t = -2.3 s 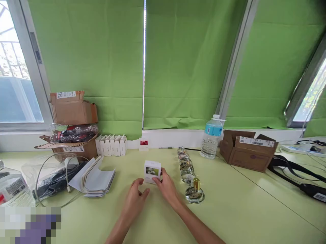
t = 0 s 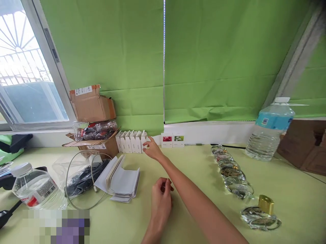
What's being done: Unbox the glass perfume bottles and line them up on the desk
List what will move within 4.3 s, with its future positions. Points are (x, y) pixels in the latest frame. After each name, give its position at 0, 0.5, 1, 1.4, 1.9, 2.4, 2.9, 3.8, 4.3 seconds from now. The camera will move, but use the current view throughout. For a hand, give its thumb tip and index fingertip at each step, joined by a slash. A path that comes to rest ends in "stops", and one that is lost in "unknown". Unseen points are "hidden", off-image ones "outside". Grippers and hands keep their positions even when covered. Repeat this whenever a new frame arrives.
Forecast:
white perfume box with open flap: (145, 142) (152, 153) (182, 178) (203, 195) (206, 195) stops
white folded paper insert: (124, 180) (124, 180) (124, 180) (124, 180) (124, 180) (126, 180) (125, 179) (157, 189) (161, 196)
left hand: (169, 179)/(173, 188) (167, 181)/(168, 181) (181, 191)/(175, 179) (198, 204)/(195, 193) (181, 202)/(179, 180) (120, 174)/(119, 167) (119, 176)/(119, 174) (154, 181)/(153, 179) (167, 185)/(160, 177)
right hand: (145, 151)/(143, 147) (153, 155)/(149, 152) (185, 219)/(172, 192) (212, 227)/(212, 238) (213, 234)/outside outside outside outside (254, 221)/(238, 220)

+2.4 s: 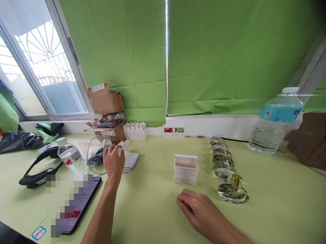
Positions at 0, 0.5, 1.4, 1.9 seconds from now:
white folded paper insert: (128, 158) (128, 158) (153, 167) (155, 171)
left hand: (122, 150)/(122, 146) (122, 153)/(122, 151) (147, 157)/(147, 156) (156, 160)/(152, 155)
right hand: (180, 200)/(181, 210) (180, 201)/(181, 211) (182, 203)/(184, 211) (206, 180)/(198, 181)

